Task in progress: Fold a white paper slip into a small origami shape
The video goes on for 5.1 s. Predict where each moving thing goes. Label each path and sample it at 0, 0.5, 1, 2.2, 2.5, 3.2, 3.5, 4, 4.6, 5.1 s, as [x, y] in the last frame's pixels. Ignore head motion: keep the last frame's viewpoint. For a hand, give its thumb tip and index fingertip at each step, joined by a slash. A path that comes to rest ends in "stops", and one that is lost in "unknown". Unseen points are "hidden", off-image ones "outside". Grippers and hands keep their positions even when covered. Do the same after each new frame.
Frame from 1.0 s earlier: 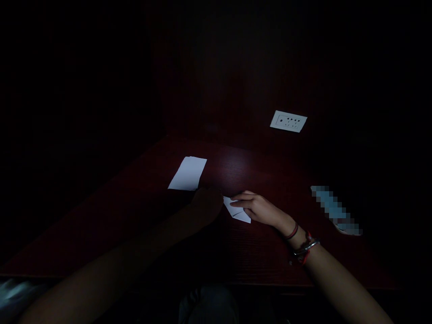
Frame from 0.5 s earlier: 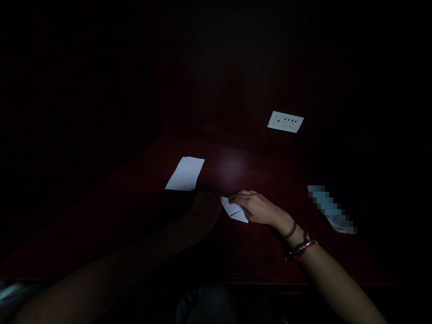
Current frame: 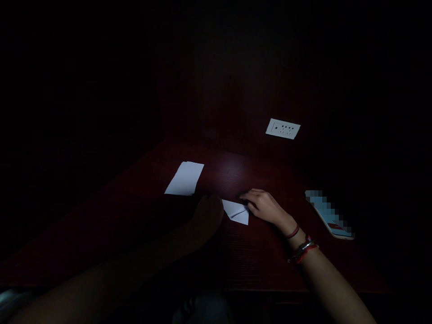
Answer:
creased white paper slip: [236, 212] [236, 212] [236, 213] [240, 216] [241, 215] [239, 214] [240, 214] [237, 217] [233, 221] [232, 221]
left hand: [220, 208]/[221, 205] [219, 209]/[223, 201] [219, 210]/[222, 201] [219, 204]/[234, 196] [237, 208]/[230, 197] [235, 215]/[226, 204] [236, 217]/[227, 205] [233, 215]/[230, 207] [231, 214]/[229, 211] [230, 212]/[232, 211]
right hand: [250, 204]/[240, 200] [248, 208]/[241, 209] [252, 209]/[247, 211] [242, 208]/[242, 199] [244, 208]/[243, 204] [245, 199]/[244, 190] [246, 197]/[244, 187] [243, 207]/[240, 205] [245, 219]/[237, 219] [246, 221]/[237, 220]

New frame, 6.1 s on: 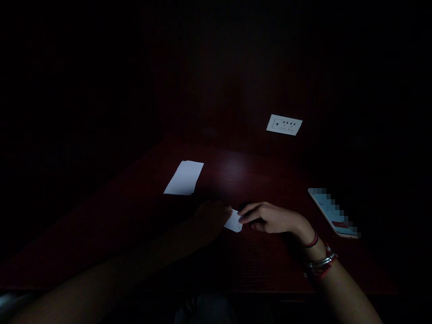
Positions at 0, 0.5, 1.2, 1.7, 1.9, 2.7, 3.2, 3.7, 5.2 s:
creased white paper slip: [233, 221] [234, 220] [234, 220] [234, 211] [234, 211] [236, 205] [241, 196] [236, 212] [240, 197]
left hand: [224, 221]/[233, 216] [225, 219]/[234, 215] [222, 221]/[232, 213] [229, 211]/[231, 205] [231, 212]/[231, 200] [233, 199]/[230, 194] [232, 195]/[231, 194] [225, 210]/[233, 219] [224, 198]/[225, 201]
right hand: [256, 226]/[239, 225] [253, 217]/[232, 211] [255, 216]/[243, 218] [246, 213]/[239, 199] [244, 218]/[237, 205] [245, 203]/[245, 199] [250, 194]/[244, 186] [243, 219]/[240, 206] [259, 202]/[256, 204]

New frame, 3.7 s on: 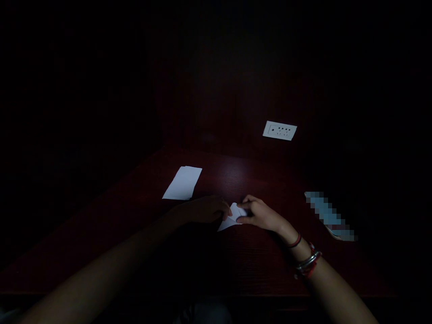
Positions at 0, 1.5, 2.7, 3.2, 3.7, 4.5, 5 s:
creased white paper slip: [233, 216] [237, 202] [236, 207] [235, 209] [241, 218] [235, 223] [238, 224]
left hand: [222, 214]/[230, 222] [221, 203]/[223, 206] [224, 209]/[226, 199] [222, 205]/[221, 191] [227, 197]/[227, 187] [230, 209]/[233, 186] [230, 214]/[235, 188]
right hand: [239, 222]/[237, 210] [254, 206]/[252, 208] [252, 217]/[244, 202] [252, 224]/[245, 197] [243, 205]/[239, 203] [239, 201]/[238, 205] [241, 204]/[237, 208]

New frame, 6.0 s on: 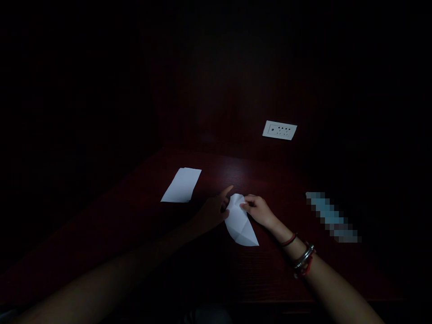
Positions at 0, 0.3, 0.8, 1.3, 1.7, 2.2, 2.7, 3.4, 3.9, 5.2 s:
creased white paper slip: [240, 222] [242, 226] [236, 231] [233, 234] [228, 236] [230, 237] [236, 238] stops
left hand: [228, 212]/[232, 186] [232, 216]/[240, 192] [230, 218]/[239, 191] [230, 216]/[237, 189] [228, 214]/[236, 189] [231, 217]/[241, 195] [230, 217]/[240, 200] [234, 219]/[235, 210] [233, 218]/[238, 209] [234, 218]/[235, 215]
right hand: [242, 204]/[241, 209] [243, 207]/[241, 210] [244, 216]/[237, 215] [241, 220]/[235, 218] [238, 228]/[231, 221] [233, 222]/[235, 221] [233, 221]/[235, 219] [232, 219]/[236, 219] [236, 216]/[236, 220] [240, 215]/[238, 213]

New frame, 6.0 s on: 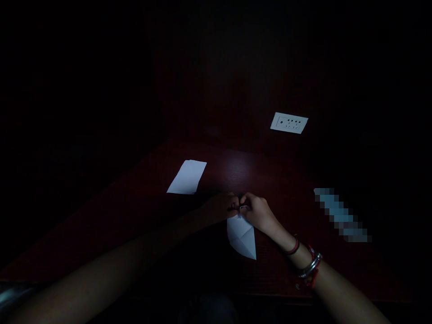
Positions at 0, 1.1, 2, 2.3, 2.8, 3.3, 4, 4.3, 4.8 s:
creased white paper slip: [242, 235] [245, 232] [241, 232] [244, 233] [249, 230] [245, 213] [242, 208] stops
left hand: [238, 212]/[236, 210] [238, 211]/[236, 210] [234, 211]/[233, 208] [233, 208]/[231, 211] [238, 222]/[237, 211] [239, 195]/[237, 200] [238, 195]/[241, 194] [240, 198]/[243, 199] [239, 198]/[242, 199]
right hand: [245, 208]/[241, 204] [245, 208]/[241, 201] [246, 212]/[237, 211] [246, 217]/[232, 215] [249, 215]/[239, 213] [249, 201]/[244, 197] [249, 194]/[245, 193] [246, 197]/[243, 197] [246, 199]/[242, 199]

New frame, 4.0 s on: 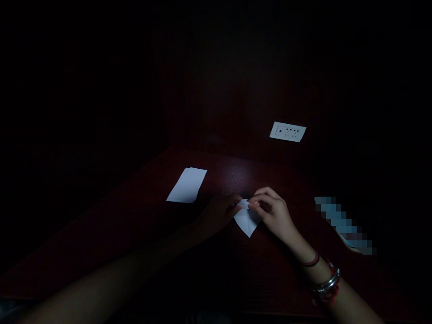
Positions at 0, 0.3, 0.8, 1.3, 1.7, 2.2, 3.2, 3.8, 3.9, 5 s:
creased white paper slip: [247, 219] [248, 222] [248, 221] [244, 223] [243, 226] [240, 229] [240, 230] [243, 237] [247, 235] [243, 236]
left hand: [243, 205]/[245, 204] [244, 208]/[247, 209] [244, 209]/[247, 210] [244, 207]/[246, 210] [245, 208]/[246, 210] [244, 206]/[244, 210] [242, 209]/[242, 210] [241, 218]/[241, 215] stops
right hand: [254, 205]/[249, 203] [251, 208]/[247, 207] [252, 210]/[247, 209] [254, 204]/[251, 208] [252, 205]/[249, 207] [251, 205]/[247, 206] [247, 210]/[247, 213] [247, 213]/[246, 216] [247, 213]/[247, 215] [247, 216]/[248, 223]

